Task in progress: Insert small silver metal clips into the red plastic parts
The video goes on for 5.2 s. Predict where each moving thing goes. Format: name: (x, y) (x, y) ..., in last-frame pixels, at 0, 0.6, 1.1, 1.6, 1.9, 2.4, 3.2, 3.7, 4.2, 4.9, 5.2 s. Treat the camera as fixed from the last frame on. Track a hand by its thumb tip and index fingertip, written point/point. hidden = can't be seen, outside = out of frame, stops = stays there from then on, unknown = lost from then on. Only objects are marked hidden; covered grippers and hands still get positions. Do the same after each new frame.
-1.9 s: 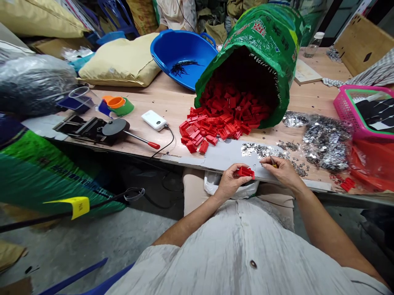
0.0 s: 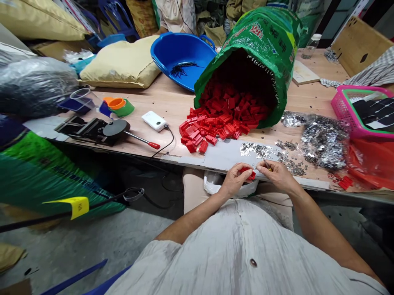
red plastic part: (249, 174) (251, 176) (251, 176) (252, 178) (253, 181) (251, 178) (240, 170) (239, 170) (239, 169) (242, 170) (243, 172)
small yellow-handled screwdriver: (268, 166) (264, 172) (260, 175) (262, 173) hidden hidden hidden hidden hidden (264, 166) (262, 168)
left hand: (253, 171)/(253, 171) (253, 171)/(253, 175) (251, 173)/(252, 177) (252, 173)/(253, 178) (256, 176)/(255, 181) (254, 176)/(252, 179) (246, 176)/(242, 166) (243, 176)/(237, 164) (244, 176)/(237, 166) (248, 176)/(245, 164) (250, 176)/(248, 168)
right hand: (257, 167)/(257, 171) (257, 171)/(253, 172) (257, 173)/(253, 172) (256, 173)/(252, 172) (259, 176)/(257, 177) (317, 172)/(315, 174) (328, 176)/(326, 176) (274, 158)/(272, 157) (274, 157)/(273, 157) (253, 168)/(252, 168) (250, 169)/(251, 168)

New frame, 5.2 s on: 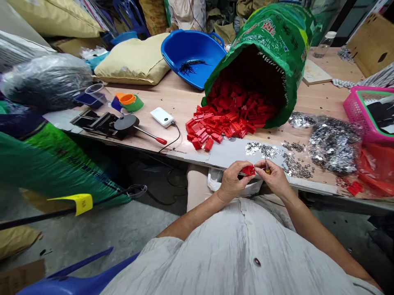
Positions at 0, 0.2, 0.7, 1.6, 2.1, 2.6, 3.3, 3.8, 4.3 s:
red plastic part: (248, 170) (249, 173) (248, 168) (243, 164) (243, 163) (243, 164) (244, 165) (239, 165) (241, 169)
small yellow-handled screwdriver: (267, 168) (267, 168) (270, 168) (256, 170) (250, 168) (255, 169) (251, 170) (251, 169) hidden
left hand: (255, 175)/(253, 167) (254, 176)/(256, 169) (254, 175)/(251, 162) (245, 169)/(250, 160) (245, 169)/(249, 161) (243, 170)/(249, 163) (242, 170)/(251, 163) (245, 170)/(245, 161) (239, 163)/(241, 165)
right hand: (255, 168)/(256, 167) (255, 169)/(255, 167) (260, 169)/(258, 167) (254, 170)/(250, 169) (252, 171)/(247, 171) (254, 170)/(250, 169) (252, 171)/(247, 170) (253, 172)/(248, 169) (249, 174)/(244, 164)

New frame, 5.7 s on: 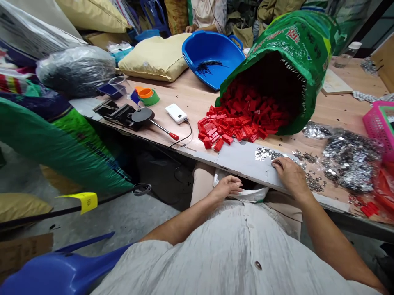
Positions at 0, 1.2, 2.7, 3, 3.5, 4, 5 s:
red plastic part: (219, 144) (251, 169) (253, 176) (255, 177) (254, 178) (250, 173) (251, 175)
left hand: (242, 182)/(239, 181) (248, 175)/(247, 173) (258, 182)/(259, 168) (260, 185)/(261, 170) (260, 188)/(258, 173) (255, 180)/(251, 165) (258, 182)/(255, 169)
right hand: (275, 164)/(274, 163) (260, 168)/(260, 169) (260, 186)/(259, 185) (260, 186)/(263, 186) (269, 182)/(269, 180) (295, 173)/(292, 172) (262, 176)/(259, 175)

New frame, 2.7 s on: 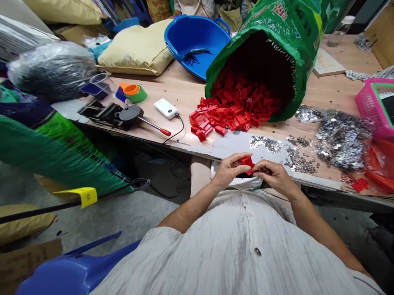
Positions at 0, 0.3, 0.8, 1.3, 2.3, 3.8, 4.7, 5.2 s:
red plastic part: (247, 164) (249, 165) (249, 166) (245, 162) (244, 163) (241, 156) stops
left hand: (251, 169)/(252, 156) (253, 171)/(254, 157) (254, 174)/(252, 161) (249, 167)/(244, 153) (252, 170)/(248, 157) (244, 162)/(249, 153) stops
right hand: (254, 173)/(253, 172) (254, 173)/(257, 173) (263, 168)/(263, 167) (289, 158)/(287, 158) (256, 163)/(252, 163) (253, 164)/(249, 162) (252, 163)/(248, 163) (249, 164)/(246, 165)

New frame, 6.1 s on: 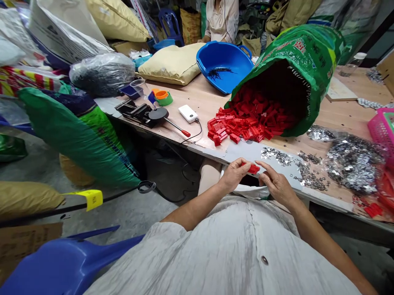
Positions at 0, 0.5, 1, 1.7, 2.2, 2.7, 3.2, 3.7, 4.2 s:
small yellow-handled screwdriver: hidden hidden hidden (280, 174) (280, 167) (307, 163) hidden hidden hidden
left hand: (252, 164)/(250, 167) (253, 165)/(251, 170) (253, 168)/(251, 170) (258, 192)/(264, 186) unknown
right hand: (261, 174)/(255, 163) (263, 171)/(256, 169) (256, 176)/(256, 169) (271, 172)/(270, 168) (273, 166)/(272, 162) (301, 161)/(299, 158) (300, 162)/(300, 163) (298, 163)/(300, 164) (295, 164)/(296, 163)

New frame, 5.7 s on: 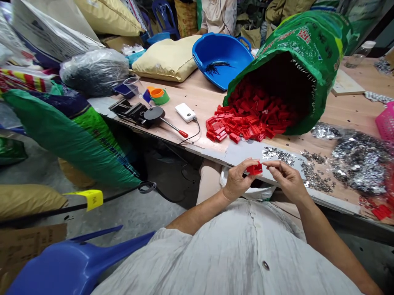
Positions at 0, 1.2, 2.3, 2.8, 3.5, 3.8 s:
red plastic part: (254, 169) (259, 181) (250, 171) (251, 171) stops
left hand: (262, 175)/(260, 164) (265, 190)/(263, 178) (256, 177)/(248, 168) (256, 177)/(250, 168) (260, 177)/(253, 168) (260, 177)/(253, 168)
right hand: (269, 169)/(263, 167) (266, 181)/(267, 178) (290, 163)/(291, 165) (292, 164)/(291, 165) (294, 163)/(290, 161) (294, 165)/(292, 165)

